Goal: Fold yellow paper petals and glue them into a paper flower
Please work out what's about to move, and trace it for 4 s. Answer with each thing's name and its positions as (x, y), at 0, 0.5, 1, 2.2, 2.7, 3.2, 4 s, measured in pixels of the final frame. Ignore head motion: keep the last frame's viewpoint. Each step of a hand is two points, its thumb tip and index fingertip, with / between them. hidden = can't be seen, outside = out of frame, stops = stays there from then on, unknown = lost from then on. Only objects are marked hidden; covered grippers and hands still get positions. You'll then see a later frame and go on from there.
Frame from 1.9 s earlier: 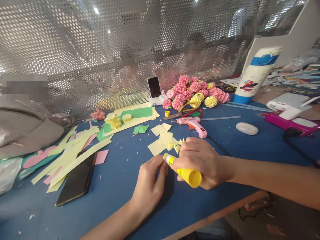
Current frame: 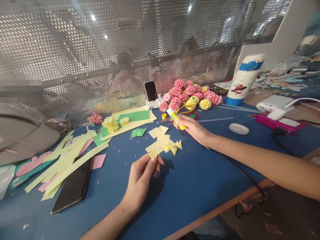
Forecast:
yellow glue stick: (176, 119) (176, 127) stops
partly assembled yellow paper flower: (153, 155) (150, 153) (150, 152) (164, 162) (171, 171) (168, 170) (172, 176)
folded yellow paper petal: (174, 150) (174, 150) (174, 152) (167, 155) (169, 159) (166, 158) (168, 162)
left hand: (157, 155)/(163, 166) (154, 154)/(160, 163) (154, 153)/(161, 161) (167, 164)/(177, 164) (169, 172)/(183, 166) (168, 171)/(180, 164) (167, 176)/(184, 166)
right hand: (177, 120)/(173, 123) (173, 128)/(172, 120) (169, 149)/(174, 146) (169, 159)/(168, 155) (166, 161)/(171, 156) (170, 160)/(169, 158) (168, 164)/(171, 162)

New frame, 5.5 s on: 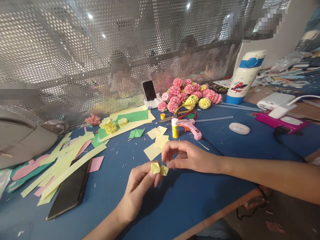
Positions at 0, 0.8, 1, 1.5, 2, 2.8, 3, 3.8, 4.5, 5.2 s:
partly assembled yellow paper flower: (155, 168) (159, 171) (161, 171) (159, 167) (155, 159) (158, 161) (159, 161) (152, 163) (154, 159) (163, 171)
folded yellow paper petal: (164, 171) (170, 180) (170, 182) (168, 180) (164, 175) (166, 177) (166, 177) (164, 166) (168, 156) (166, 169)
left hand: (156, 170)/(153, 189) (161, 171)/(156, 191) (163, 172)/(156, 193) (161, 170)/(154, 188) (158, 160)/(157, 180) (161, 163)/(158, 181) (161, 163)/(158, 181) (153, 164)/(160, 181) (158, 161)/(168, 169) (164, 170)/(169, 171)
right hand: (166, 168)/(165, 163) (170, 181)/(168, 176) (168, 178)/(168, 176) (168, 176)/(170, 179) (166, 175)/(168, 175) (164, 177)/(168, 174) (164, 177)/(168, 173) (166, 156)/(165, 158) (166, 161)/(168, 158) (166, 165)/(165, 167)

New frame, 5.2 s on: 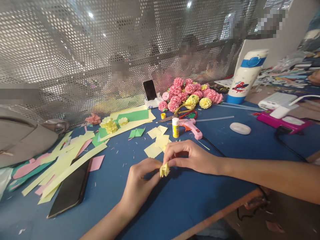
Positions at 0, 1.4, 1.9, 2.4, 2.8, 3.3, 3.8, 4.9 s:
partly assembled yellow paper flower: (163, 171) (159, 168) (162, 170) (163, 164) (163, 164) (164, 164) (164, 171) (165, 168)
left hand: (165, 170)/(170, 171) (159, 165)/(165, 166) (160, 167)/(168, 167) (162, 168)/(167, 177) (165, 168)/(167, 182) (168, 171)/(172, 180) (161, 169)/(165, 180) (169, 171)/(172, 180)
right hand: (167, 165)/(165, 167) (166, 168)/(167, 165) (166, 172)/(168, 165) (165, 171)/(169, 168) (163, 171)/(169, 168) (164, 169)/(172, 164) (167, 170)/(170, 171) (168, 168)/(166, 167)

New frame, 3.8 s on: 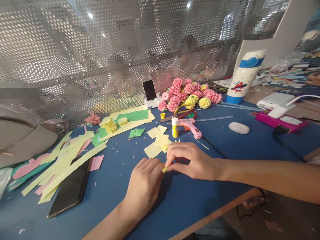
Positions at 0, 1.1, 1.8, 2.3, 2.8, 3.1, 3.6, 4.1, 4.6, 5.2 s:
left hand: (161, 168)/(164, 179) (168, 170)/(171, 179) (169, 172)/(173, 184) (172, 169)/(175, 185) (171, 168)/(176, 184) (172, 168)/(176, 185) (169, 169)/(172, 183) (171, 169)/(173, 183) (165, 169)/(169, 181) (164, 177)/(161, 188)
right hand: (167, 169)/(170, 170) (167, 167)/(165, 166) (166, 170)/(166, 169) (167, 169)/(165, 166) (169, 166)/(169, 167) (169, 165)/(169, 167) (165, 163)/(167, 163) (165, 170)/(173, 168) (165, 170)/(169, 167) (167, 179)/(169, 172)

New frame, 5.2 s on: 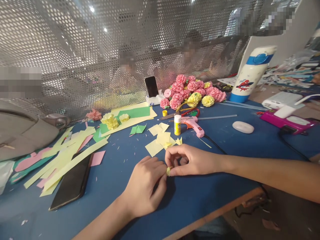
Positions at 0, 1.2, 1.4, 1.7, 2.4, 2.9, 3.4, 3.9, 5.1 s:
yellow glue stick: (178, 125) (178, 125) (177, 125) (170, 127) (179, 156) (179, 163) (179, 162) (179, 164) hidden
partly assembled yellow paper flower: (168, 171) (162, 158) (156, 155) (154, 152) (165, 164) (165, 160) (165, 160) (165, 159) (154, 154)
left hand: (166, 175)/(163, 185) (162, 161)/(167, 173) (156, 157)/(161, 169) (156, 155)/(161, 168) (169, 163)/(164, 180) (168, 161)/(166, 178) (168, 161)/(167, 177) (168, 161)/(166, 177) (157, 157)/(162, 165)
right hand: (169, 177)/(171, 169) (176, 128)/(178, 120) (175, 125)/(177, 112) (173, 132)/(165, 126) (176, 171)/(173, 159) (175, 175)/(172, 168) stops

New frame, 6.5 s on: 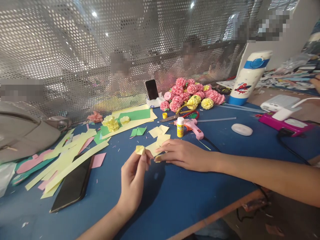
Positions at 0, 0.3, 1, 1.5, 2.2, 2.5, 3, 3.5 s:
partly assembled yellow paper flower: (140, 150) (140, 149) (169, 163) (169, 167) (169, 174) (170, 176) (174, 177) (159, 163)
folded yellow paper petal: (158, 159) (161, 160) (163, 155) (165, 158) (166, 162) (166, 164) (168, 165) (168, 165)
left hand: (146, 155)/(152, 162) (146, 152)/(151, 160) (168, 166)/(177, 170) (169, 170)/(176, 175) (170, 176)/(182, 178) (169, 179)/(181, 178) (169, 180)/(178, 181) (159, 167)/(155, 186)
right hand: (166, 161)/(157, 161) (165, 164)/(162, 167) (165, 157)/(165, 153) (165, 159)/(169, 157) (173, 166)/(169, 166) (170, 166)/(170, 165) (168, 167)/(172, 165) (168, 163)/(167, 161)

